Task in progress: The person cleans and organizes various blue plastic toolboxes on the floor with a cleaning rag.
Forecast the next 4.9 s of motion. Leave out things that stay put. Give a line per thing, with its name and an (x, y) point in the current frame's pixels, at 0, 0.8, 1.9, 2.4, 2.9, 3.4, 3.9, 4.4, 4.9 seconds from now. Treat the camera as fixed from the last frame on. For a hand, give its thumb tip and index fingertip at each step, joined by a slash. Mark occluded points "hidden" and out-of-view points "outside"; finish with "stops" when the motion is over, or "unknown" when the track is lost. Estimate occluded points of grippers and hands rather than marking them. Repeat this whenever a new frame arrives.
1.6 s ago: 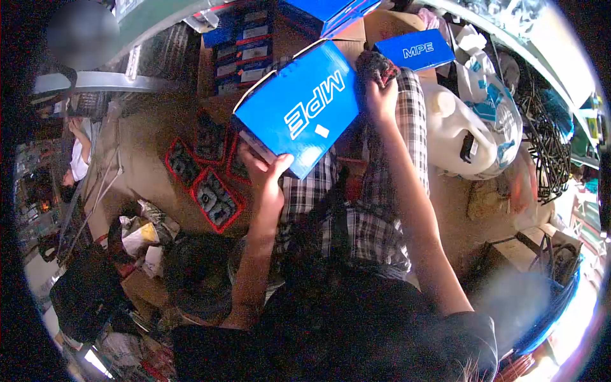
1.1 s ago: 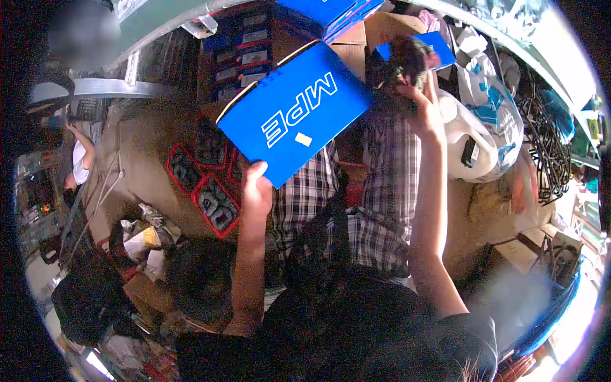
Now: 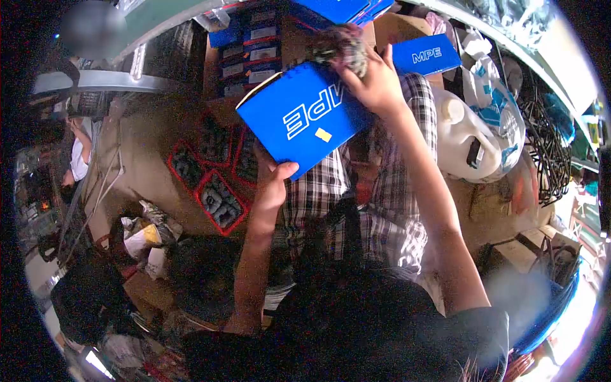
patterned red and green cleaning rag: (338, 52) (278, 156) (387, 64) (295, 187) (359, 61) (353, 61) (333, 84) (270, 115) (287, 180)
blue MPE box: (304, 117) (319, 101) (308, 130) (338, 117) (324, 143) (322, 148) (290, 141) (249, 180) (208, 175)
left hand: (291, 164)/(271, 130) (267, 160)/(272, 133) (304, 181)/(286, 163) (325, 205)/(302, 178) (330, 177)/(250, 169) (321, 192)/(263, 142) (269, 181)/(236, 127) (257, 203)/(214, 157) (184, 207)/(206, 181)
right hand: (339, 71)/(344, 44) (298, 188)/(294, 162) (399, 82)/(388, 69) (304, 226)/(292, 178) (359, 73)/(366, 69) (366, 81)/(373, 82) (327, 95)/(319, 98) (275, 142)/(272, 135) (289, 215)/(278, 206)

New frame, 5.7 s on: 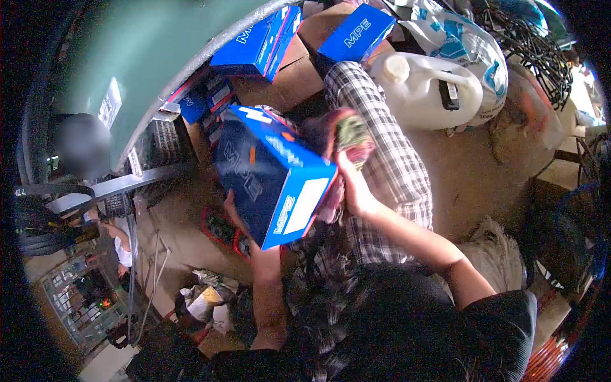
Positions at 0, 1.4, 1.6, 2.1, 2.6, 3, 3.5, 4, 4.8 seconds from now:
patterned red and green cleaning rag: (344, 143) (482, 145) (475, 167) (470, 140) (351, 91) (346, 83) (338, 87) stops
blue MPE box: (272, 177) (354, 33) (351, 23) (352, 26) stops
left hand: (229, 191)/(251, 169) (337, 12)/(343, 24) (349, 13)/(355, 18) (345, 38)/(330, 25) (252, 168)/(234, 154) (238, 129)/(229, 130) (236, 124)/(222, 133) (240, 122)/(223, 133) (245, 117)/(215, 124)
right hand: (338, 152)/(320, 149) (493, 150)/(481, 141) (487, 171)/(475, 163) (483, 144)/(468, 136) (379, 66)/(366, 75) (373, 73)/(362, 77) (359, 68)/(354, 75) (365, 73)/(355, 79) (358, 70)/(349, 76)

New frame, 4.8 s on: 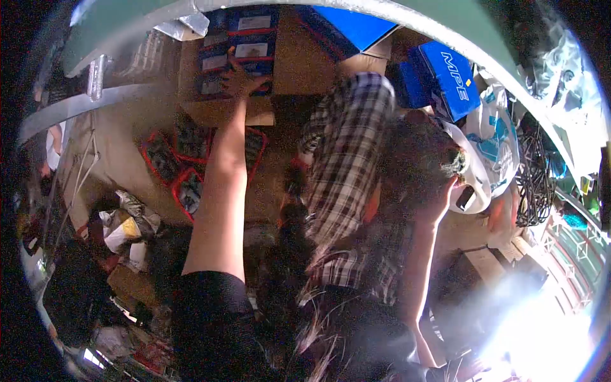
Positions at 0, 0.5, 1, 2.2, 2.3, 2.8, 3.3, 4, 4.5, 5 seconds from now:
patterned red and green cleaning rag: (425, 155) (432, 154) (440, 175) (285, 263) (291, 283) (388, 197) (493, 200) (375, 204) (408, 190) (421, 239)
blue MPE box: (250, 78) (233, 123) (299, 322) (358, 196) (367, 209) (328, 250) (337, 205) (346, 185) (376, 183) (482, 129)
left hand: (273, 74)/(229, 57) (240, 136)/(200, 102) (292, 361)/outside (268, 265)/(267, 239) (280, 278)/(270, 255) (288, 281)/(263, 242) (262, 242)/(264, 215) (276, 234)/(297, 209) (297, 240)/(306, 207) (453, 118)/(453, 118)
right hand: (456, 175)/(437, 156) (461, 177)/(442, 157) (455, 184)/(451, 160) (286, 306)/(266, 302) (286, 317)/(276, 301) (399, 210)/(398, 194) (486, 210)/(477, 200) (359, 222)/(373, 189) (416, 180)/(390, 176) (432, 246)/(421, 230)

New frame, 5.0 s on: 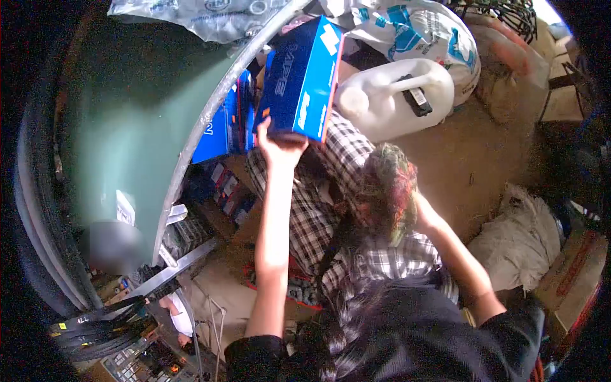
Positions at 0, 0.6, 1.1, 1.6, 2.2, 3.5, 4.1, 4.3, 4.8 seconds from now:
patterned red and green cleaning rag: (388, 189) (391, 190) (383, 191) (367, 197) (375, 191) (378, 180) (321, 168) (270, 227) (239, 212)
blue MPE box: (301, 81) (282, 72) stops
blue MPE box: hidden hidden (226, 189) (226, 189) (229, 190) (224, 219) (258, 266) (274, 271) (267, 262)
left hand: (266, 121)/(283, 110) (268, 102)/(271, 96) (289, 214)/(260, 197) (241, 193)/(227, 184) (230, 175)/(228, 194) (213, 218)/(226, 246) (265, 311)/(249, 296) (276, 301)/(252, 287) (265, 302)/(252, 284)
right hand: (400, 185)/(388, 181) (389, 179)/(381, 173) (380, 163)/(372, 156) (367, 173)/(362, 159) (374, 168)/(370, 164) (383, 177)/(378, 173) (325, 202)/(323, 182) (285, 249)/(264, 226) (261, 228)/(242, 210)

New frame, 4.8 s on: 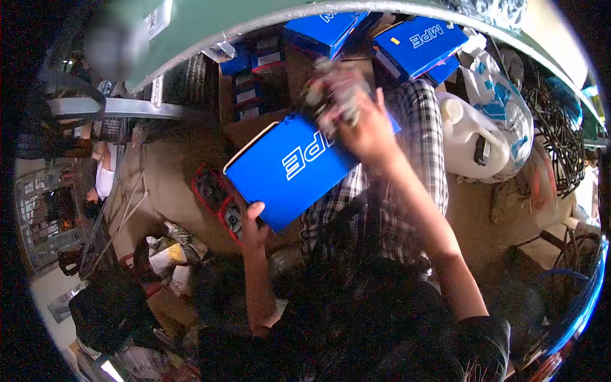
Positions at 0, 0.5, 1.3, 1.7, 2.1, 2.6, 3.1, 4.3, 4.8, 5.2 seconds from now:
patterned red and green cleaning rag: (332, 94) (307, 85) (404, 104) (384, 121) (350, 126) (368, 109) (358, 101) (419, 145) (413, 147) (418, 146)
blue MPE box: (305, 162) (306, 151) (324, 138) (328, 130) (322, 121) (324, 137) (327, 172) (349, 125) stops
left hand: (260, 205)/(246, 177) (258, 173)/(229, 151) (255, 160)/(252, 145) (288, 186)/(297, 175) (297, 187)/(313, 171) (295, 140)/(295, 137) (278, 138)/(297, 126) (289, 137)/(330, 122) (292, 141)/(330, 127) (298, 141)/(317, 130)
right hand: (337, 125)/(336, 94) (308, 102)/(312, 84) (405, 122)/(394, 116) (368, 135)/(353, 129) (348, 151)/(326, 132) (359, 121)/(343, 113) (369, 130)/(351, 121) (404, 148)/(395, 142) (412, 141)/(402, 135) (403, 142)/(390, 136)

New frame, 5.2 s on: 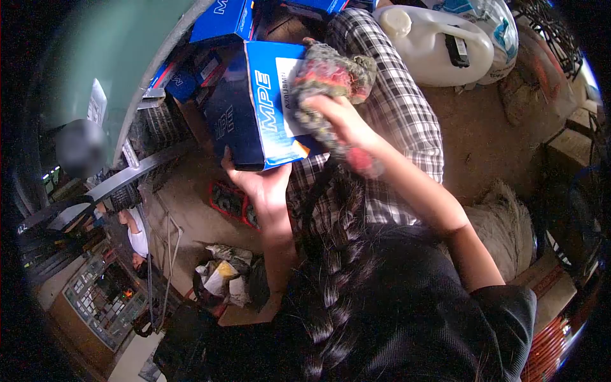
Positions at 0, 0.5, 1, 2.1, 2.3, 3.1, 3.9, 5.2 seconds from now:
patterned red and green cleaning rag: (332, 88) (336, 83) (327, 60) (462, 130) (470, 134) (423, 102) (371, 78) (387, 73)
blue MPE box: (263, 105) (264, 106) (255, 112) outside outside outside stops
blue MPE box: hidden hidden hidden hidden hidden hidden (209, 120) (210, 88)
left hand: (224, 147)/(247, 122) (222, 149)/(248, 123) (229, 151)/(250, 127) outside outside (325, 55)/(287, 32) (228, 114)/(214, 116) (215, 96)/(202, 78)
right hand: (306, 95)/(294, 96) (328, 77)/(314, 77) (304, 112)/(291, 102) (485, 145)/(481, 116) (496, 140)/(483, 111) (457, 126)/(458, 112) (360, 82)/(346, 54) (382, 66)/(387, 47)

